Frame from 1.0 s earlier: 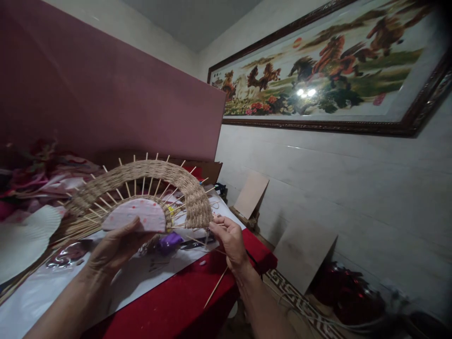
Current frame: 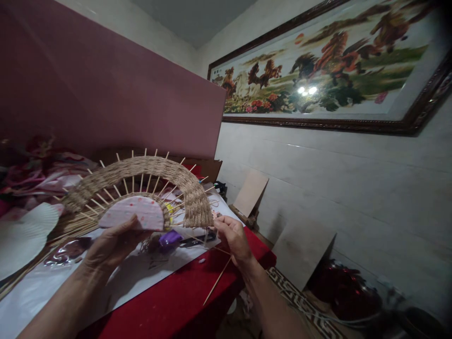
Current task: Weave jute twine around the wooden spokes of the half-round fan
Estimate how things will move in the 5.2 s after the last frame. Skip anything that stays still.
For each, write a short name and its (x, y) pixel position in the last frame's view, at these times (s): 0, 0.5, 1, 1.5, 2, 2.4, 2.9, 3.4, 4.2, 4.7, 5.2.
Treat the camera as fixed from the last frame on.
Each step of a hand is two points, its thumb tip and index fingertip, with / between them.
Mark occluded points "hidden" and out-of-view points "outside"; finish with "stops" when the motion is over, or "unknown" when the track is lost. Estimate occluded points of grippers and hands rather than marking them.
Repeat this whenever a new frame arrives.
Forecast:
right hand: (214, 221)/(215, 228) (211, 223)/(216, 227) (214, 228)/(218, 230) (208, 229)/(214, 231) (214, 228)/(215, 229) (212, 231)/(217, 232) (215, 222)/(216, 226) (210, 219)/(213, 215) (211, 217)/(217, 218) (208, 205)/(211, 209) (209, 205)/(212, 209)

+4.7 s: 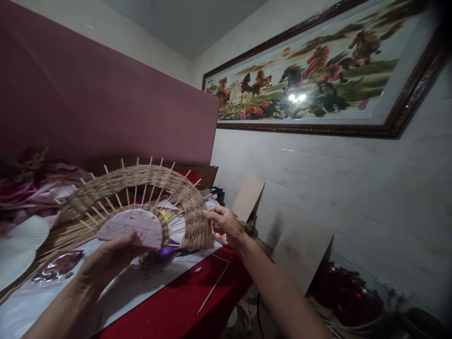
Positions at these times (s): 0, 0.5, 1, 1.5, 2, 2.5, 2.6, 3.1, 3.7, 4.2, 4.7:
half-round woven fan: (137, 203) (138, 204) (138, 205) (136, 204) (135, 205) (132, 204) (132, 205) (130, 207) (129, 207) (127, 203) (123, 201)
jute twine: (150, 261) (151, 261) (151, 261) (151, 261) (149, 262) (151, 261) (151, 261) (159, 261) (159, 263) stops
left hand: (138, 236)/(138, 225) (138, 237)/(139, 219) (139, 238)/(137, 225) (137, 236)/(135, 226) (137, 236)/(136, 225) (133, 237)/(133, 227) (134, 236)/(132, 227) (131, 235)/(132, 224) (125, 233)/(122, 223) (125, 231)/(120, 223) (129, 230)/(127, 217)
right hand: (203, 212)/(208, 216) (205, 212)/(208, 216) (200, 220)/(202, 219) (203, 214)/(206, 219) (204, 221)/(210, 223) (207, 214)/(211, 219) (208, 214)/(211, 220) (214, 229)/(214, 227) (199, 235)/(204, 238) (201, 236)/(199, 237) (202, 231)/(201, 235)

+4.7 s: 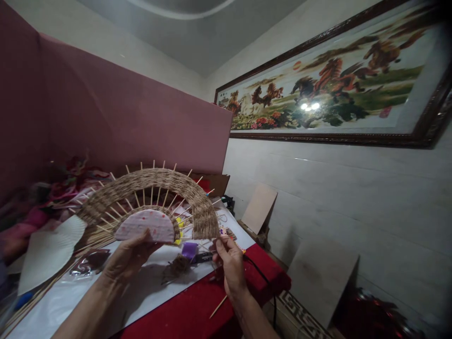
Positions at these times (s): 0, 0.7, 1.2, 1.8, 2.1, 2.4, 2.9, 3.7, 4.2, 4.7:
half-round woven fan: (148, 205) (151, 207) (156, 221) (159, 233) (156, 242) (152, 247) stops
jute twine: (178, 267) (177, 267) (179, 265) (202, 261) (214, 258) (210, 270) (211, 271) stops
left hand: (152, 232)/(150, 219) (157, 233)/(157, 226) (160, 235)/(160, 230) (186, 245)/(186, 244) (190, 269)/(190, 266) (184, 278)/(182, 279) (181, 281)/(180, 281) (175, 269)/(174, 251) (173, 267)/(173, 250) (185, 278)/(181, 253)
right hand: (217, 238)/(216, 242) (223, 233)/(220, 246) (221, 239)/(216, 249) (214, 244)/(209, 256) (203, 269)/(197, 288) (195, 291)/(188, 308) (195, 292)/(188, 312) (194, 293)/(186, 316) (194, 294)/(187, 315) (192, 302)/(185, 318)

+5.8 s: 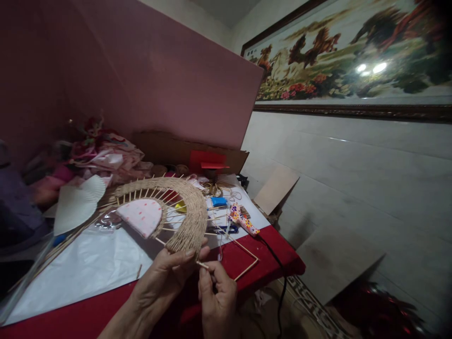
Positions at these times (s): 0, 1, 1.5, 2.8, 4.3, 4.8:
jute twine: (220, 247) (213, 239) (213, 238) (213, 238) (217, 253) (213, 243)
left hand: (198, 252)/(192, 226) (197, 252)/(197, 227) (196, 253)/(194, 232) (197, 254)/(194, 245) (196, 252)/(193, 245) (197, 253)/(196, 236)
right hand: (203, 269)/(196, 279) (204, 252)/(199, 259) (205, 250)/(202, 258) (209, 249)/(204, 254) (198, 272)/(191, 275) (205, 252)/(203, 261)

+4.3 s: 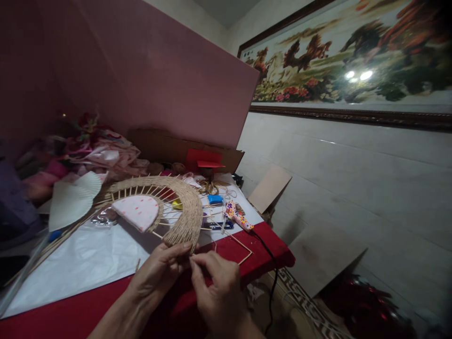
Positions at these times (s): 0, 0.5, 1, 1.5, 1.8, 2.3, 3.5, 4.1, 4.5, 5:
jute twine: (214, 246) (210, 237) (211, 234) (216, 238) stops
left hand: (194, 245)/(191, 239) (195, 246)/(194, 231) (195, 248)/(190, 241) (193, 255)/(185, 252) (194, 255)/(182, 250) (198, 257)/(186, 251) (192, 257)/(188, 254) (194, 257)/(188, 254) (195, 256)/(190, 256) (196, 260)/(186, 252)
right hand: (197, 263)/(189, 266) (202, 245)/(201, 254) (200, 246)/(198, 254) (200, 253)/(195, 261) (201, 253)/(196, 262) (201, 255)/(196, 262) (200, 255)/(196, 263) (202, 257)/(197, 264) stops

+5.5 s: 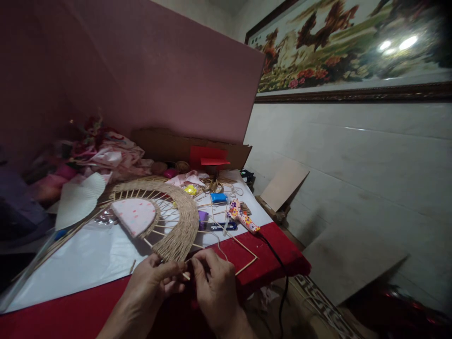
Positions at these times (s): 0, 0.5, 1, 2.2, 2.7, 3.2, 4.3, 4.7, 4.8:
half-round woven fan: (153, 216) (147, 217) (144, 219) (138, 216) (124, 192) (128, 200) (133, 222) stops
jute twine: (218, 243) (198, 258) (209, 258) (209, 258) (170, 243) (207, 219) (242, 282) (231, 294) (229, 295)
blue-handled snips: (224, 226) (224, 226) (224, 226) (224, 241) (218, 245) (210, 251) stops
bent wooden stick: (247, 266) (247, 266) (247, 266) (237, 296) (231, 304) stops
left hand: (190, 265)/(178, 258) (181, 271)/(164, 264) (174, 276)/(157, 270) (172, 267)/(159, 260) (148, 211)/(147, 198) (153, 241)/(145, 232) (165, 279)/(146, 279) (164, 281)/(140, 279) (164, 281)/(141, 280)
right hand: (198, 261)/(193, 266) (213, 262)/(210, 266) (242, 228)/(235, 228) (240, 244)/(240, 244) (211, 232)/(208, 234) (210, 215)/(209, 218) outside (376, 327)/outside (351, 304)/(360, 320)

